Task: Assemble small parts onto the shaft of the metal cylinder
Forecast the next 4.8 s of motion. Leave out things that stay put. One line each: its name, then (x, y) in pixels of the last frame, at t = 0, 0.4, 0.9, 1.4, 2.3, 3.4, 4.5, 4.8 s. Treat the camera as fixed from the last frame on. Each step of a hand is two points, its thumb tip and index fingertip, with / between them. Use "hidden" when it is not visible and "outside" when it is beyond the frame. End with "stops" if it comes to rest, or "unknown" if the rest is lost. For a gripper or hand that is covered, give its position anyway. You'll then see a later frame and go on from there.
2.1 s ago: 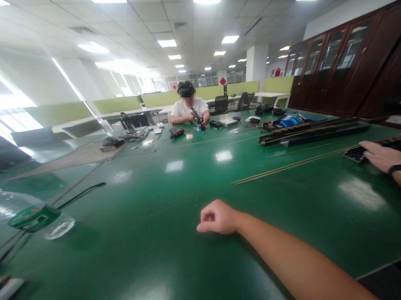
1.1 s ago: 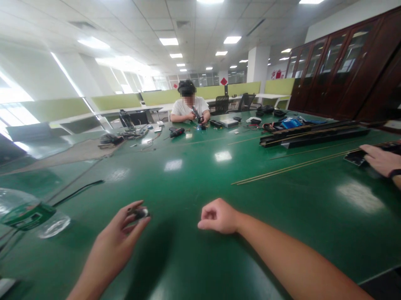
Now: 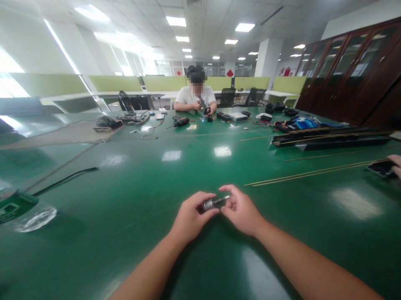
right hand: (224, 210)/(219, 193) (223, 211)/(218, 204) (222, 211)/(217, 208) (223, 211)/(220, 208) (221, 209)/(222, 206) stops

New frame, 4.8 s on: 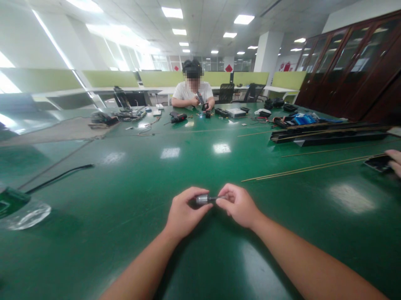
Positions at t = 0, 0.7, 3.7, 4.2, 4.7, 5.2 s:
metal cylinder with shaft: hidden hidden outside (56, 285) (113, 236) (197, 204)
right hand: (218, 201)/(220, 200) (219, 196)/(222, 196) (204, 247)/(208, 235) (204, 248)/(208, 235) (205, 231)/(214, 226) (219, 210)/(214, 195)

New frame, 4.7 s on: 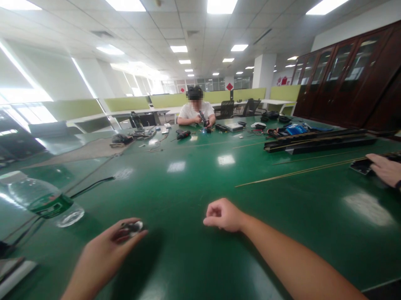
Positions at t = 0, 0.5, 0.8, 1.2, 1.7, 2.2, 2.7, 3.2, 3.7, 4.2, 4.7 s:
metal cylinder with shaft: (135, 227) (197, 206) (201, 207) (202, 208) (202, 208) (201, 208) (196, 201) (199, 202) (201, 208) (202, 208) (199, 204)
left hand: (145, 228)/(140, 223) (202, 210)/(203, 203) (205, 210)/(206, 203) (205, 213)/(206, 204) (204, 211)/(205, 205) (205, 212)/(204, 204) (201, 204)/(198, 197) (205, 207)/(203, 201) (207, 211)/(208, 204) (209, 213)/(208, 204) (206, 208)/(203, 200)
right hand: (202, 225)/(209, 223) (216, 212)/(211, 199) (215, 214)/(210, 203) (213, 213)/(208, 205) (212, 212)/(209, 208) (211, 213)/(209, 207) (212, 216)/(207, 204) (212, 215)/(207, 205) (208, 215)/(207, 205) (209, 210)/(208, 209) (212, 205)/(212, 205)

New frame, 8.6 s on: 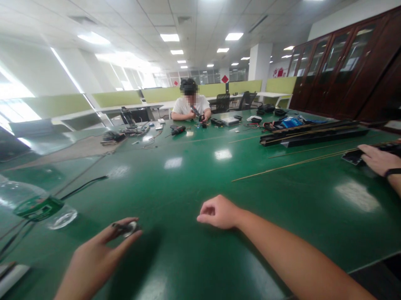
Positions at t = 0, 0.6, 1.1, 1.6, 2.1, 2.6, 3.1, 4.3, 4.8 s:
metal cylinder with shaft: (128, 228) (200, 199) stops
left hand: (141, 227)/(138, 221) (206, 202)/(206, 194) (206, 200)/(203, 192) (203, 200)/(204, 192) (203, 200)/(204, 194) (204, 200)/(205, 194) (207, 201)/(208, 192) (204, 201)/(201, 197) (204, 201)/(201, 196)
right hand: (197, 220)/(201, 219) (208, 194)/(205, 189) (207, 196)/(205, 189) (206, 198)/(204, 191) (207, 198)/(205, 191) (207, 198)/(204, 191) (209, 194)/(206, 189) (208, 203)/(205, 198) (208, 201)/(207, 198)

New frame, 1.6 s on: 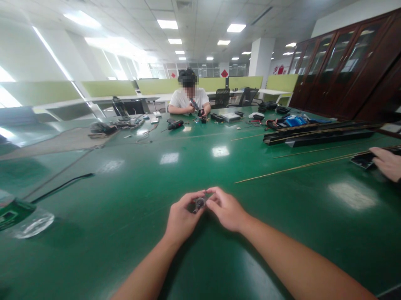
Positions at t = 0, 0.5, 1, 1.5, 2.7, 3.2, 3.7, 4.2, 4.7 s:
metal cylinder with shaft: (199, 203) (201, 203) (201, 202) (202, 202) (200, 204) (199, 203) (196, 201) (193, 199) (190, 190)
left hand: (204, 205)/(205, 196) (205, 206)/(205, 199) (206, 205)/(207, 199) (209, 206)/(210, 197) (205, 207)/(202, 202) (205, 206)/(202, 200) (203, 204)/(199, 197) (202, 202)/(196, 194) (193, 192)/(185, 199)
right hand: (208, 203)/(205, 194) (208, 202)/(206, 194) (208, 202)/(205, 194) (210, 198)/(207, 192) (210, 208)/(206, 203) (210, 206)/(208, 202) (211, 199)/(211, 199) (214, 191)/(215, 194) (215, 186)/(216, 198)

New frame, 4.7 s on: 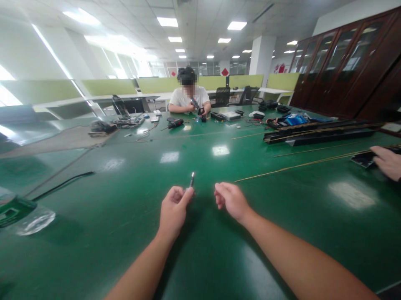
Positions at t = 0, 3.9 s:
right hand: (215, 184)/(216, 196) (201, 219)/(203, 217)

